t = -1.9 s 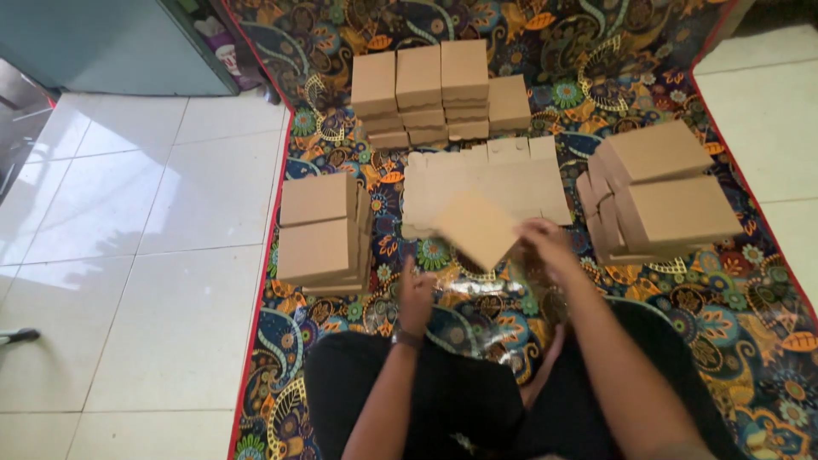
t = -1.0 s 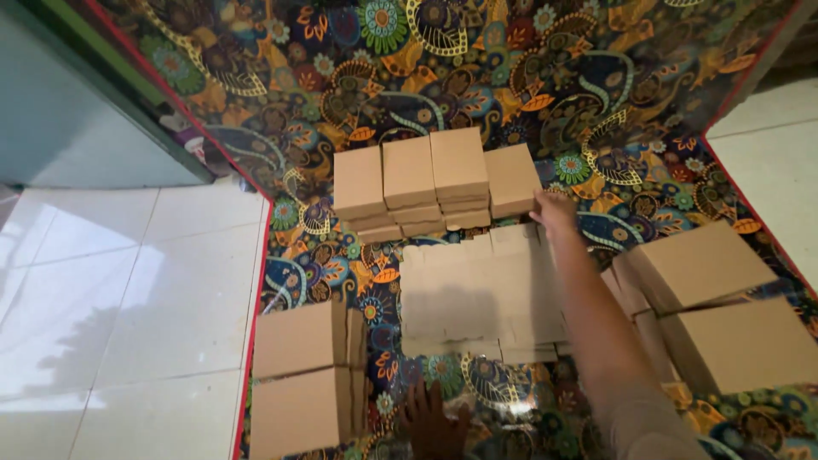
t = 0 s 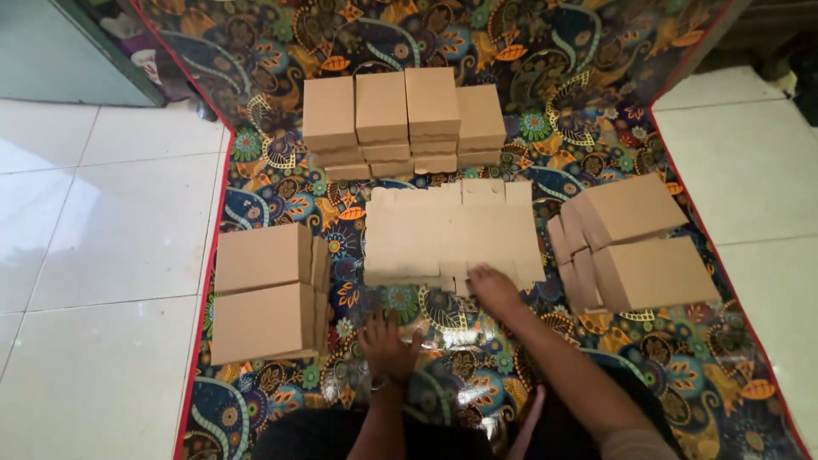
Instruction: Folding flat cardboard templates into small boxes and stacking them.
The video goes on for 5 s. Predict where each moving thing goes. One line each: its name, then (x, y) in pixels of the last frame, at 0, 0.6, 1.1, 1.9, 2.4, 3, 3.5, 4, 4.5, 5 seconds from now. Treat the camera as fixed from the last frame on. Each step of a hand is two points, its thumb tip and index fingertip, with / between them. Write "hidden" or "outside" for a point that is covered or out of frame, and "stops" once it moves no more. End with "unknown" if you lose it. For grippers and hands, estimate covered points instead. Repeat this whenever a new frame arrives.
flat cardboard box template: (451, 235) (456, 243) (467, 218) (477, 201) (467, 278) (456, 293) (431, 289) (422, 291) stops
left hand: (419, 333)/(393, 313) (420, 336)/(396, 317) (420, 336)/(394, 316) (450, 310)/(428, 280) (404, 312)/(416, 305) (411, 357)/(411, 348) (396, 360)/(393, 343) (419, 357)/(401, 330) (426, 341)/(424, 331) (391, 337)/(393, 318)
right hand: (470, 284)/(475, 280) (483, 264)/(484, 266) (494, 243)/(499, 244) (511, 243)/(517, 240) (434, 341)/(437, 324) (509, 338)/(526, 330) (475, 327)/(480, 308) (451, 345)/(459, 311) (456, 327)/(442, 321) (466, 327)/(455, 316)

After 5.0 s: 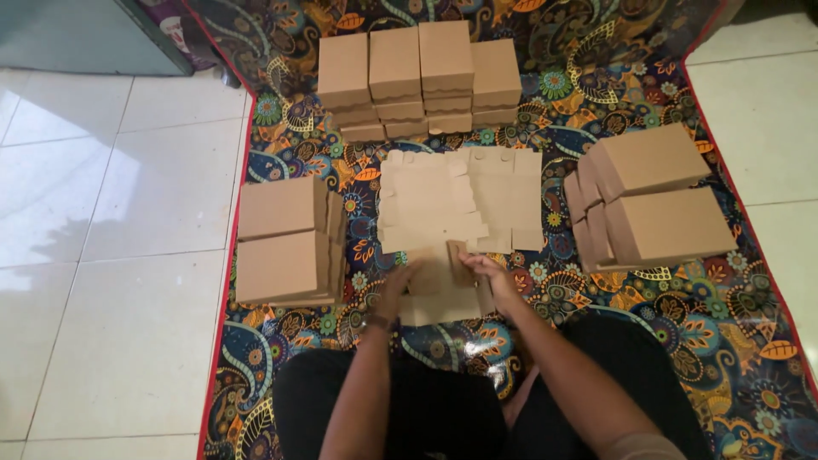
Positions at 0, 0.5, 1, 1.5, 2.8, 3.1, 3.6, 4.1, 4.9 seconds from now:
flat cardboard box template: (433, 235) (439, 220) (433, 226) (429, 222) (432, 262) (427, 268) (417, 260) (429, 259) (442, 261)
left hand: (403, 274)/(405, 259) (423, 265)/(425, 250) (422, 274)/(423, 262) (438, 286)/(428, 254) (394, 279)/(381, 281) (403, 278)/(399, 268) (372, 275)/(367, 270) (383, 273)/(383, 266) (393, 269)/(400, 273)
right hand: (473, 267)/(463, 258) (460, 255)/(447, 247) (466, 260)/(459, 254) (431, 283)/(435, 249) (482, 258)/(490, 251) (467, 270)/(471, 256) (477, 270)/(479, 250) (461, 256)/(464, 247) (452, 260)/(455, 263)

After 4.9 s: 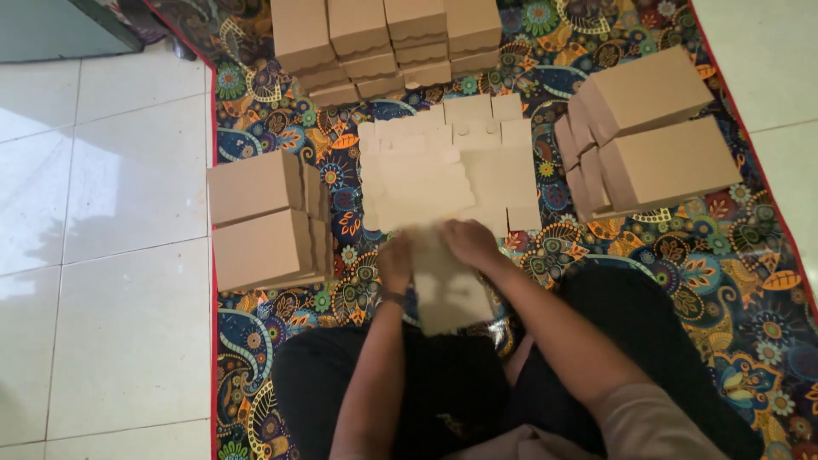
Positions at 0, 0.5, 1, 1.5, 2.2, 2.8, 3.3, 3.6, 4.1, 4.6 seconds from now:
flat cardboard box template: (436, 227) (436, 240) (439, 246) (441, 250) (440, 234) (438, 240) (435, 226) (434, 207) (431, 229) (430, 228)
left hand: (386, 241)/(394, 244) (398, 238)/(384, 233) (423, 234)/(417, 226) (398, 208)/(402, 208) (400, 208)/(381, 179) (402, 206)/(398, 184) (408, 256)/(403, 247) (401, 243)/(379, 225) (433, 335)/(418, 281) (426, 322)/(417, 286)
right hand: (445, 227)/(449, 229) (460, 215)/(468, 202) (437, 228)/(449, 220) (449, 203)/(442, 198) (449, 189)/(444, 182) (434, 193)/(431, 176) (458, 187)/(456, 180) (471, 178)/(483, 153) (473, 301)/(457, 283) (488, 307)/(465, 276)

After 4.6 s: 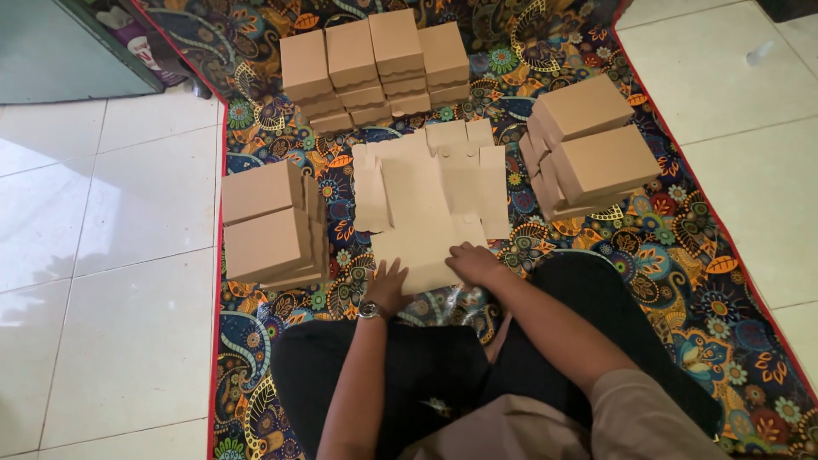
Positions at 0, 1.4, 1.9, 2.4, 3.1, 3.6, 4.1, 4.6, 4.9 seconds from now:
flat cardboard box template: (418, 217) (423, 222) (426, 236) (431, 239) (433, 243) (435, 239) (430, 235) (435, 230) (436, 232)
left hand: (415, 298)/(407, 268) (415, 273)/(405, 251) (423, 264)/(424, 254) (409, 268)/(413, 258) (411, 276)/(411, 255) (414, 277)/(413, 261) (413, 254)/(407, 253) (437, 268)/(422, 233) (445, 272)/(424, 242)
right hand: (471, 290)/(450, 263) (458, 266)/(451, 243) (454, 261)/(449, 258) (455, 288)/(446, 278) (452, 290)/(438, 269) (452, 288)/(447, 277) (446, 240)/(454, 226) (449, 255)/(450, 227) (448, 255)/(448, 224)

